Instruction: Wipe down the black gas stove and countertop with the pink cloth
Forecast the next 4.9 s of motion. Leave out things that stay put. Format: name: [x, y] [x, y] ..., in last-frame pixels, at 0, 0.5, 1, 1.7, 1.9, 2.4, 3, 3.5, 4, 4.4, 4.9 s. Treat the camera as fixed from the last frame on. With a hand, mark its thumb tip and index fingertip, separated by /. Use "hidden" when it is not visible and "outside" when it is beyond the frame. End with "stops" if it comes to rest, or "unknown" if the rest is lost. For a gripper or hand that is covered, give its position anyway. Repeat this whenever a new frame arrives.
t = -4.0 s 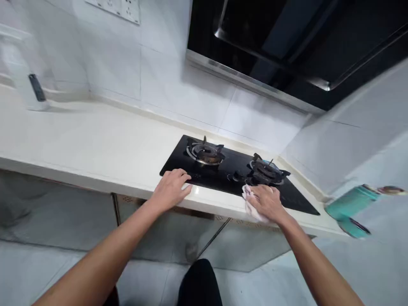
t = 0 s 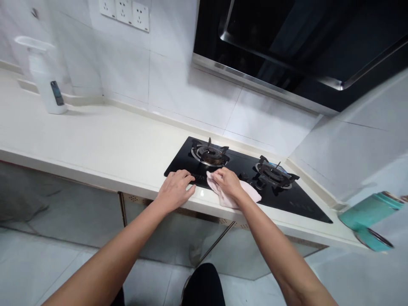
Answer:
pink cloth: [233, 191] [221, 179] [207, 175] [222, 171] [213, 177] [220, 193] [304, 214] [216, 199] [320, 225] [282, 222] [286, 224]
right hand: [213, 173]/[212, 178] [219, 177]/[219, 163] [223, 177]/[222, 174] [234, 174]/[233, 170] [226, 171]/[225, 174] [226, 194]/[224, 187] [316, 215]/[315, 213] [212, 208]/[219, 191] [321, 229]/[325, 220] [268, 228]/[287, 217] [281, 237]/[289, 223]

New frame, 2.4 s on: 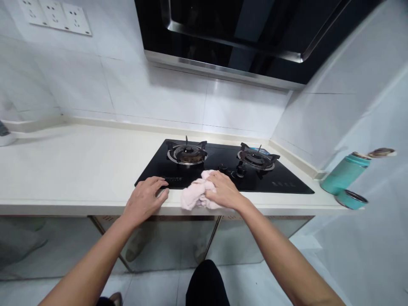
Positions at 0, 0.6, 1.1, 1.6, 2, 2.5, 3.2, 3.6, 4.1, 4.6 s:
pink cloth: [200, 192] [289, 192] [195, 200] [304, 200] [264, 207] [271, 207] [214, 207] [194, 217] [207, 207] [169, 209]
left hand: [166, 189]/[169, 186] [168, 189]/[169, 186] [170, 188]/[169, 184] [171, 188]/[170, 183] [171, 188]/[169, 183] [169, 189]/[168, 184] [171, 189]/[170, 183] [206, 233]/[206, 191] [233, 224]/[226, 194] [189, 220]/[182, 202]
right hand: [205, 193]/[203, 185] [298, 192]/[299, 189] [191, 211]/[198, 191] [305, 203]/[308, 194] [253, 216]/[268, 201] [269, 220]/[273, 206] [215, 222]/[212, 200] [196, 231]/[195, 194] [242, 196]/[239, 187] [244, 200]/[241, 189]

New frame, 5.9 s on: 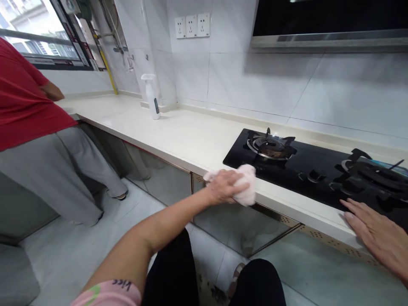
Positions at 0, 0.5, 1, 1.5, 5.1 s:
pink cloth: [237, 184] [181, 162] [250, 194] [235, 154] [159, 150]
left hand: [241, 203]/[245, 186] [189, 168]/[184, 154] [263, 194]/[266, 181] [251, 149]/[244, 143] [154, 145]/[150, 140]

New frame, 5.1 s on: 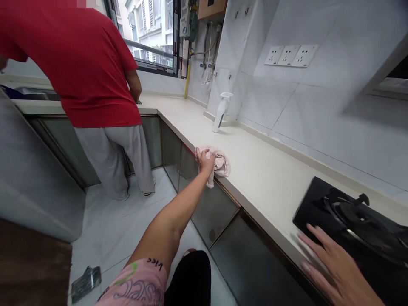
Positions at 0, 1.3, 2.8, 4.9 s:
pink cloth: [215, 164] [218, 172] [236, 229] [257, 287]
left hand: [213, 157]/[210, 151] [222, 169]/[207, 168] [234, 221]/[233, 210] [260, 263]/[257, 260]
right hand: [297, 257]/[292, 228] [283, 240]/[282, 214] [282, 236]/[281, 213] [278, 233]/[281, 210]

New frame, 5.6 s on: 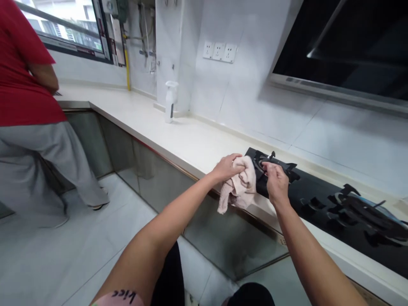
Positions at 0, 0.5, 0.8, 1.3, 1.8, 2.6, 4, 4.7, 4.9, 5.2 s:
pink cloth: [238, 184] [227, 182] [236, 170] [255, 192] [276, 211] [218, 183] [245, 188] [302, 224] [298, 222] [275, 219]
left hand: [242, 170]/[240, 157] [211, 155]/[212, 155] [212, 156]/[209, 156] [209, 158]/[207, 157] [209, 158]/[207, 156] [208, 158]/[207, 157] [208, 155]/[204, 155] [207, 154]/[203, 153] [213, 156]/[210, 155] [260, 197]/[259, 188]
right hand: [268, 165]/[261, 165] [214, 174]/[215, 170] [238, 156]/[238, 152] [259, 185]/[254, 175] [283, 205]/[277, 196] [219, 182]/[219, 172] [240, 182]/[247, 178] [340, 221]/[336, 209] [317, 217]/[318, 208] [287, 213]/[285, 207]

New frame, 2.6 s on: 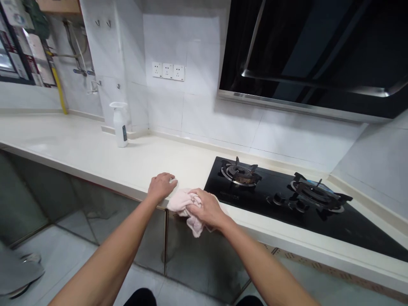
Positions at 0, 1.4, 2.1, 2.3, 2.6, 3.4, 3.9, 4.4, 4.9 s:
pink cloth: [188, 209] [218, 204] [275, 224] [271, 223] [251, 230] [258, 301] [254, 299] outside outside
left hand: [175, 181]/[174, 179] [174, 178]/[172, 177] [173, 176]/[170, 176] [181, 178]/[178, 176] [234, 210]/[232, 199] [251, 261]/[246, 259] [199, 279]/[201, 279] [197, 261]/[199, 257] [204, 255]/[204, 255]
right hand: [189, 207]/[187, 195] [212, 201]/[219, 193] [300, 211]/[295, 200] [284, 213]/[283, 204] [259, 221]/[257, 214] [297, 289]/[285, 285] [304, 286]/[289, 277] outside/[296, 297] outside/[297, 305]

